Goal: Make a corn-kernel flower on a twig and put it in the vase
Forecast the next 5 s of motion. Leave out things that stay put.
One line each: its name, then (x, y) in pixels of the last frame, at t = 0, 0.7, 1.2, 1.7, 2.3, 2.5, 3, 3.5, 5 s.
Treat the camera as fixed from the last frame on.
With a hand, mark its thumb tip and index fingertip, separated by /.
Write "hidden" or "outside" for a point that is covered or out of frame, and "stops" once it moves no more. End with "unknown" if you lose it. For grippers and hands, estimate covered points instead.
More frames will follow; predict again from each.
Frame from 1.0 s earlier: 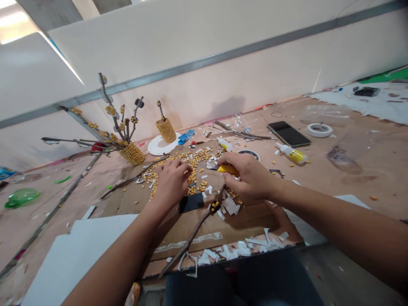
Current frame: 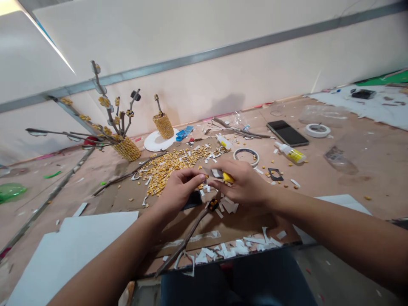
yellow utility knife: (229, 178) (223, 183) (222, 182) (222, 185) (232, 164) (232, 159) (237, 162) (251, 169) (251, 169)
twig with corn-kernel flowers: (194, 227) (194, 227) (194, 227) (194, 227) (194, 227) (194, 227) (194, 227) (194, 227) (202, 223)
corn kernel: (206, 177) (202, 179) (199, 180) (199, 181) (199, 183) (200, 179) (208, 187) hidden hidden
left hand: (208, 176)/(207, 182) (209, 183)/(207, 184) (202, 177)/(200, 181) (204, 181)/(202, 186) (199, 182)/(197, 188) (201, 179)/(198, 185) (214, 185)/(208, 191) (215, 186)/(209, 194) (217, 198)/(210, 193)
right hand: (210, 182)/(211, 176) (214, 184)/(205, 179) (207, 186)/(220, 186) (207, 190)/(221, 190) (216, 163)/(229, 169) (220, 157)/(227, 163) (224, 160)/(225, 161) (214, 188)/(210, 190) (212, 184)/(212, 188)

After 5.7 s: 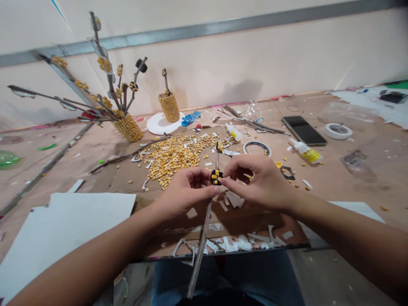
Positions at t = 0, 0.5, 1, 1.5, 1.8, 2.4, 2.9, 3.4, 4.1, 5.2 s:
twig with corn-kernel flowers: (207, 219) (208, 214) (209, 213) (212, 212) (213, 212) (215, 212) (218, 207) stops
right hand: (224, 180)/(226, 182) (219, 181)/(229, 177) (217, 178)/(221, 182) (215, 180)/(221, 180) (216, 181)/(222, 182) (220, 180)/(227, 183) (222, 185)/(222, 190) (221, 187)/(221, 189) (222, 185)/(222, 190) (222, 187)/(223, 192)

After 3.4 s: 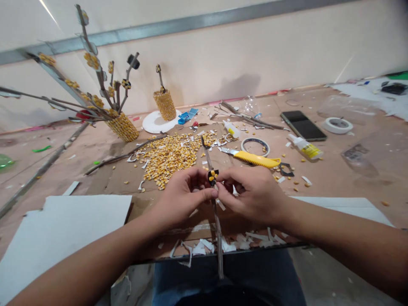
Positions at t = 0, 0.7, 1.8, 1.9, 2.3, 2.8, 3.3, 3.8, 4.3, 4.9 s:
twig with corn-kernel flowers: (215, 208) (215, 208) (215, 209) (215, 209) (215, 209) (217, 209) (218, 212) (217, 213) (218, 210) (217, 216)
left hand: (221, 193)/(214, 187) (221, 194)/(213, 188) (219, 196)/(211, 190) (220, 197)/(211, 190) (223, 198)/(212, 192) (220, 186)/(215, 190) (221, 181)/(213, 188) (222, 181)/(211, 191) (217, 193)/(214, 188) (220, 192)/(214, 189)
right hand: (217, 187)/(217, 189) (218, 185)/(218, 190) (218, 187)/(219, 192) (219, 187)/(220, 192) (215, 185)/(225, 184) (213, 185)/(219, 176) (211, 190)/(216, 177) (210, 191)/(216, 178) (215, 188)/(221, 175) (217, 186)/(225, 180)

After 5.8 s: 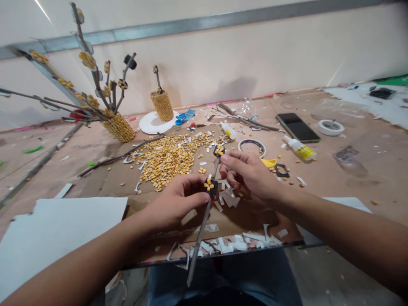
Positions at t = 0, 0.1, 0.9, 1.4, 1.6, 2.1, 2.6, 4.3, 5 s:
twig with corn-kernel flowers: (205, 217) (206, 217) (207, 229) (205, 223) (203, 229) (199, 173) (151, 44) (152, 72) (152, 72)
left hand: (216, 199)/(216, 196) (216, 201)/(216, 198) (226, 201)/(215, 209) (222, 196)/(214, 203) (219, 195)/(215, 200) (170, 150)/(179, 160) (163, 156)/(164, 158) (125, 156)/(119, 158) (179, 163)/(182, 166)
right hand: (218, 156)/(220, 169) (219, 154)/(221, 167) (215, 157)/(221, 173) (221, 152)/(221, 171) (210, 168)/(215, 177) (207, 112)/(219, 124) outside (172, 110)/(178, 116) (242, 117)/(244, 128)

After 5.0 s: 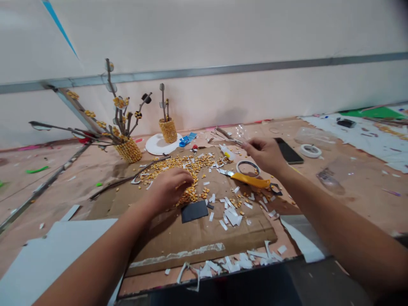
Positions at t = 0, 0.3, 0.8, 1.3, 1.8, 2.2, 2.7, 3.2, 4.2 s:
thin roll of white tape: (248, 169) (248, 169) (248, 169) (248, 169) (247, 166) (252, 167) (239, 163) (222, 184) (229, 188)
left hand: (188, 183)/(191, 185) (204, 207)/(209, 207) (201, 211)/(205, 202) (209, 214)/(211, 206) (206, 202)/(208, 194) (194, 182)/(190, 184) (195, 185)/(201, 184) (208, 195)/(210, 191) (204, 211)/(208, 209)
right hand: (241, 144)/(243, 152) (237, 154)/(237, 157) (237, 157)/(237, 160) (256, 143)/(256, 145) (240, 172)/(246, 173) (258, 182)/(256, 180) (241, 169)/(243, 169) (223, 201)/(225, 203) (224, 193)/(224, 193)

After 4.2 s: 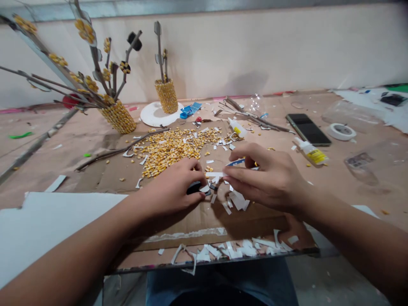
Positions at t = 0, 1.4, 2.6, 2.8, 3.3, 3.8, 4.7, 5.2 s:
thin roll of white tape: (237, 168) (238, 171) (251, 164) (250, 163) (247, 162) (243, 174) (235, 197) (237, 198)
corn kernel: hidden hidden (210, 169) (211, 171) (218, 178) (213, 170) (216, 180) (219, 181)
left hand: (204, 193)/(208, 190) (213, 184)/(214, 179) (220, 174)/(215, 169) (221, 177)/(216, 169) (220, 173)/(222, 171) (210, 178)/(215, 170) (228, 183)/(217, 191) (228, 184)/(219, 194)
right hand: (231, 175)/(230, 175) (229, 179)/(228, 181) (229, 188)/(227, 185) (231, 187)/(228, 183) (229, 171)/(230, 177) (230, 168)/(231, 174) (229, 181)/(232, 194) (223, 187)/(224, 196)

